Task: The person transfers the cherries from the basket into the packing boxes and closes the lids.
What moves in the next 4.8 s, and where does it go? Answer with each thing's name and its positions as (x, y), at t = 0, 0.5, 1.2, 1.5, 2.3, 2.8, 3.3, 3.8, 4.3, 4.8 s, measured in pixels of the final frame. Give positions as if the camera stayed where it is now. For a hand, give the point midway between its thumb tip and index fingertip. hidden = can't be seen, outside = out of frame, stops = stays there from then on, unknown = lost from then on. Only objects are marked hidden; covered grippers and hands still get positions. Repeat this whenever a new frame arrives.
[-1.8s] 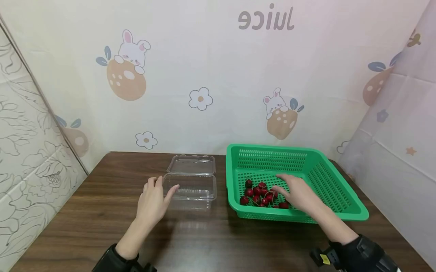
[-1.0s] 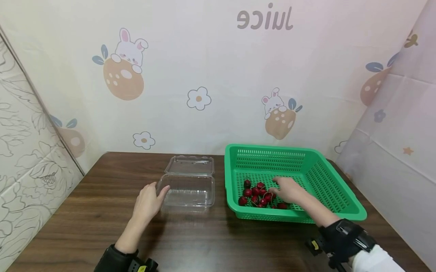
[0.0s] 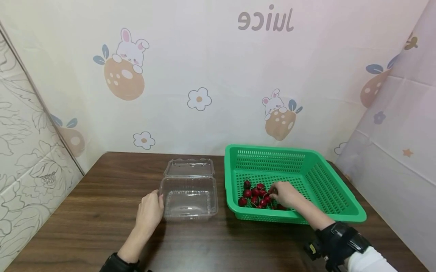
pair of red cherries: (267, 197) (267, 198) (267, 198) (268, 196) (263, 191) (249, 187) (230, 184) (208, 185) (190, 191) (182, 198)
right hand: (277, 197) (276, 195) (279, 191) (281, 187) (277, 178) (265, 173) (244, 170) (221, 171) (202, 178) (193, 185)

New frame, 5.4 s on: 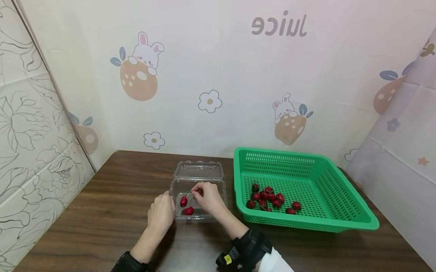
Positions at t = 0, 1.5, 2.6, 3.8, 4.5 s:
right hand: (198, 193) (200, 196) (216, 189) (263, 182) (278, 185)

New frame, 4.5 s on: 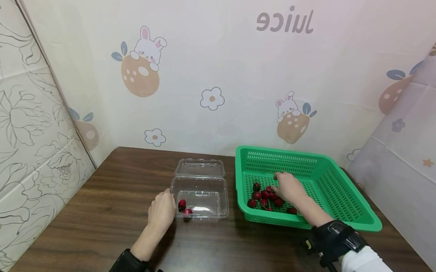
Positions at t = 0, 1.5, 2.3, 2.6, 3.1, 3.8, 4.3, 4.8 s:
pair of red cherries: (274, 196) (275, 196) (276, 192) (274, 190) (267, 186) (244, 185) (219, 186) (204, 188)
right hand: (280, 185) (281, 191) (284, 187) (283, 185) (278, 182) (256, 184) (230, 187) (216, 191)

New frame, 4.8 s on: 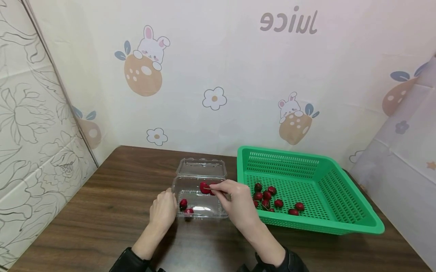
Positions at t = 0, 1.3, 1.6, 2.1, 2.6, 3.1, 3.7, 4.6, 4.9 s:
pair of red cherries: (206, 188) (205, 192) (206, 194) stops
right hand: (218, 192) (213, 196) (213, 197) (213, 199) (214, 203) (214, 206) (213, 205) (225, 207) (235, 206)

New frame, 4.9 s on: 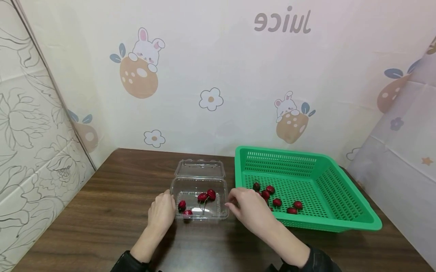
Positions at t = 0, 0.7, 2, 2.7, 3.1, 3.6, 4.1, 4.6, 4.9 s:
right hand: (234, 206) (257, 201) (261, 198) (261, 201) (261, 202) (262, 202) (262, 200) (264, 193) (264, 189)

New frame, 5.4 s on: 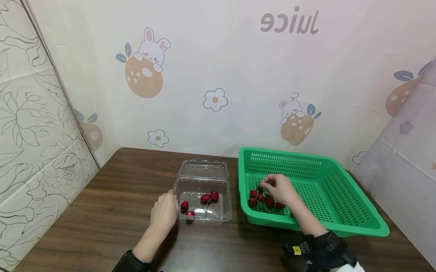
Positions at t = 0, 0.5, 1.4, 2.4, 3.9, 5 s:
bunch of red cherries: (261, 199) (261, 196) (261, 192) (253, 190) (209, 197) (205, 208)
right hand: (269, 186) (271, 182) (275, 178) (266, 174) (223, 186) (214, 197)

